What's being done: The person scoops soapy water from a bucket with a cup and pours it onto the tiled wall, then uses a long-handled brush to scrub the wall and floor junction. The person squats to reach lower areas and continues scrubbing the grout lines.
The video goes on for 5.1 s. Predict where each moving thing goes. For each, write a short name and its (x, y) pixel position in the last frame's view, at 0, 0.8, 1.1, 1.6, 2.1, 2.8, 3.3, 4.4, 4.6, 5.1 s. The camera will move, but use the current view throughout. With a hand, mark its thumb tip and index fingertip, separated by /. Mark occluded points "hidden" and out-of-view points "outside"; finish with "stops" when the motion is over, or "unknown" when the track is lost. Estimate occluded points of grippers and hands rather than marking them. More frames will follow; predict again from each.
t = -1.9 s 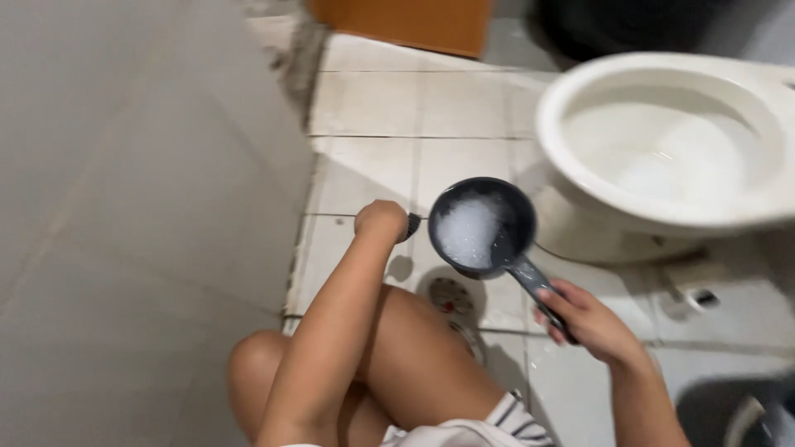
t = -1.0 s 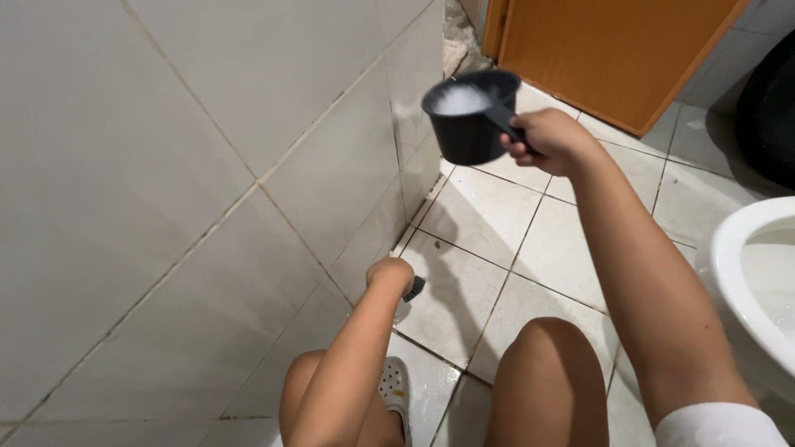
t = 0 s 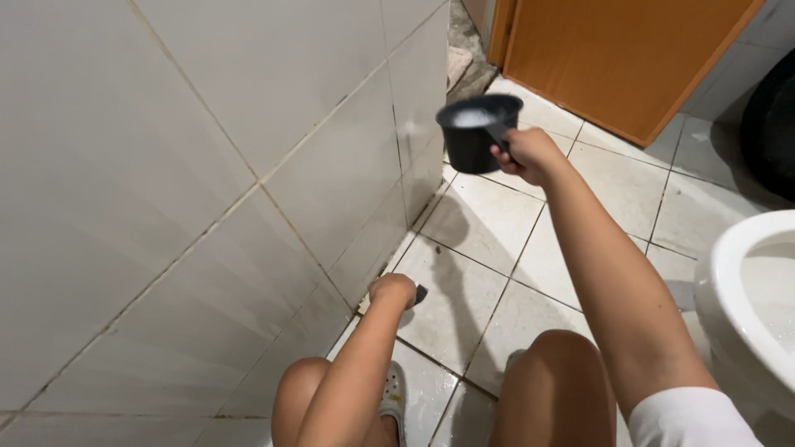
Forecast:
black plastic water dipper: (477, 133) (612, 349) outside outside (606, 393) (618, 378) stops
white long-handled scrub brush: (420, 294) hidden hidden hidden hidden (530, 276) (313, 242) (337, 215) (408, 137) (325, 291)
left hand: (399, 303)/(399, 300) (548, 316)/(545, 317) outside outside (592, 386)/(586, 383) (501, 287)/(499, 279) (296, 285)/(281, 292) (327, 257)/(320, 255) (398, 159)/(382, 171) (319, 327)/(309, 339)
right hand: (504, 138)/(501, 146) (663, 421)/(646, 419) outside outside outside (586, 360)/(626, 349) (382, 234)/(384, 225) (413, 217)/(410, 211) (417, 214)/(415, 210) (416, 238)/(411, 233)

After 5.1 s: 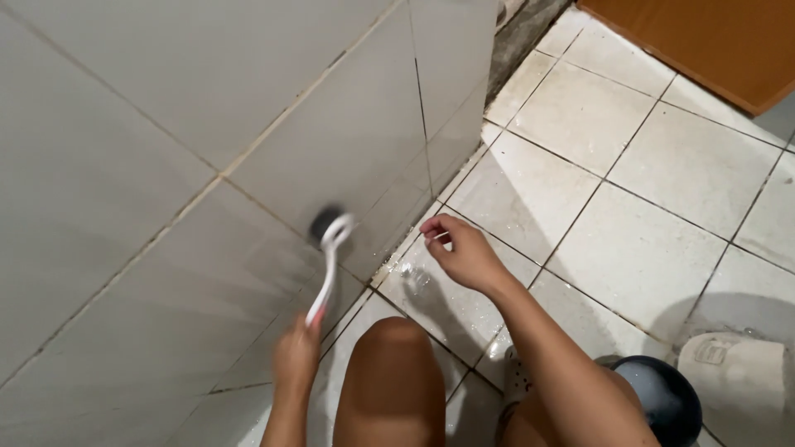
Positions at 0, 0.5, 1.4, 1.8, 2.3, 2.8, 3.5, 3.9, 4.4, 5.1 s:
white long-handled scrub brush: (329, 276) (370, 222) (349, 276) (421, 199) (427, 194) (428, 207) (426, 197) (470, 125) (507, 36) (477, 63)
left hand: (320, 316)/(310, 325) (355, 253)/(346, 256) (337, 301)/(323, 307) (402, 240)/(397, 232) (369, 264)/(366, 264) (396, 259)/(389, 263) (393, 271)/(387, 276) (393, 278)/(384, 280) (392, 283)/(385, 286) (392, 210)/(391, 194)
right hand: (428, 240)/(425, 232) (415, 252)/(409, 242) (412, 262)/(407, 256) (410, 216)/(396, 222) (413, 210)/(420, 212) (419, 221)/(420, 221) (419, 213)/(423, 207) (459, 136)/(458, 142) (488, 50)/(484, 62) (457, 89)/(464, 91)

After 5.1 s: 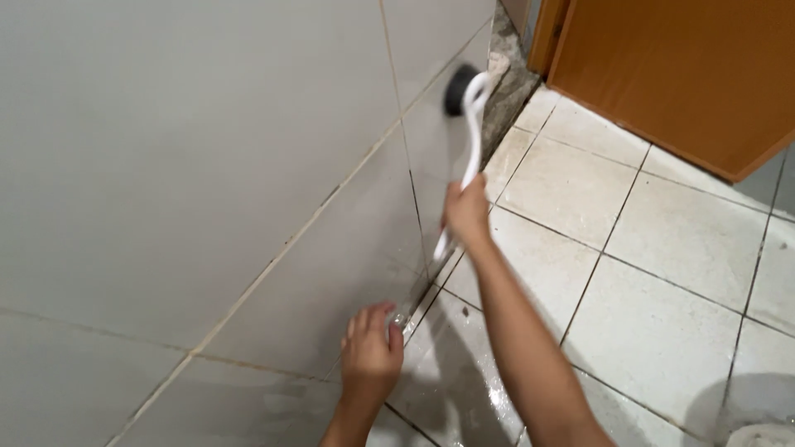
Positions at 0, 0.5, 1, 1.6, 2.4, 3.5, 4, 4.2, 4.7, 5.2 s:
white long-handled scrub brush: (472, 164) (429, 302) (423, 287) (431, 299) (436, 309) (441, 312) (447, 307) (461, 279) (446, 311) (475, 255)
left hand: (394, 330)/(391, 309) (415, 305)/(414, 289) (431, 286)/(434, 270) (423, 296)/(423, 288) (412, 317)/(409, 314) (413, 327)/(422, 330) (422, 334)/(425, 331) (425, 336)/(426, 332) (432, 335)/(427, 331) (426, 339)/(420, 335)
right hand: (453, 190)/(461, 191) (422, 304)/(425, 308) (403, 325)/(406, 310) (410, 323)/(415, 311) (428, 313)/(427, 311) (434, 315)/(435, 328) (441, 312)/(450, 319) (456, 280)/(463, 291) (439, 316)/(448, 319) (463, 265)/(476, 266)

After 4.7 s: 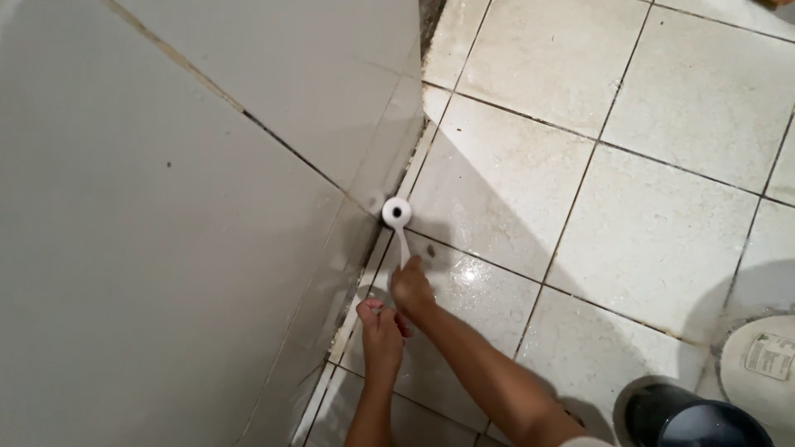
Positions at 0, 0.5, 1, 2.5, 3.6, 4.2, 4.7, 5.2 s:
white long-handled scrub brush: (405, 252) (432, 171) (411, 216) (419, 176) (365, 311) outside (323, 404) (330, 395)
left hand: (388, 309)/(383, 302) (382, 314)/(374, 308) (378, 310)/(373, 307) (364, 329)/(365, 329) (357, 373)/(363, 354) outside (330, 442)/(316, 441) (332, 428)/(329, 437)
right hand: (397, 261)/(409, 260) (418, 188)/(436, 184) (397, 240)/(413, 234) (412, 183)/(408, 198) (354, 323)/(355, 327) (368, 347)/(377, 352) (373, 342)/(377, 341) (377, 341)/(382, 342)

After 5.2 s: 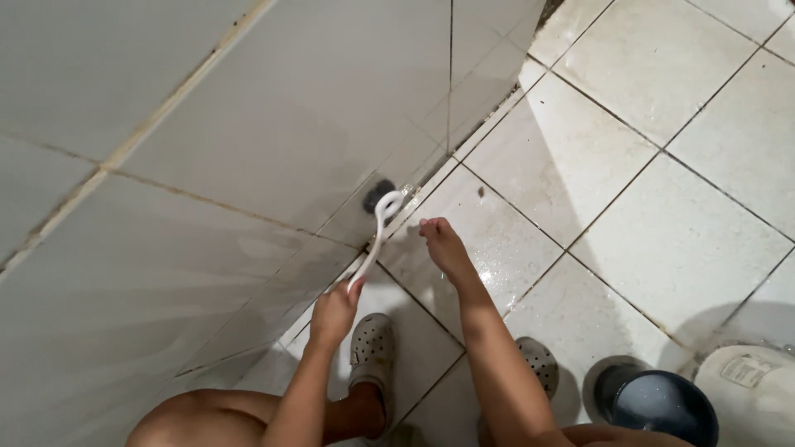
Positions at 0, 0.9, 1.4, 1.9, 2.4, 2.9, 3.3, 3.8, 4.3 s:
white long-handled scrub brush: (373, 251) (369, 250) (359, 238) (376, 221) (399, 200) (437, 167) (370, 269) (420, 215) (398, 239)
left hand: (368, 270)/(360, 283) (360, 275)/(351, 284) (345, 273)/(338, 276) (362, 259)/(354, 266) (379, 241)/(365, 245) (412, 210)/(397, 215) (363, 291)/(349, 292) (408, 234)/(399, 246) (390, 257)/(381, 264)
right hand: (424, 220)/(424, 229) (417, 226)/(419, 233) (413, 221)/(414, 229) (425, 222)/(422, 230) (432, 228)/(430, 233) (427, 230)/(428, 238) (434, 232)/(436, 238) (441, 227)/(442, 233) (423, 240)/(427, 246)

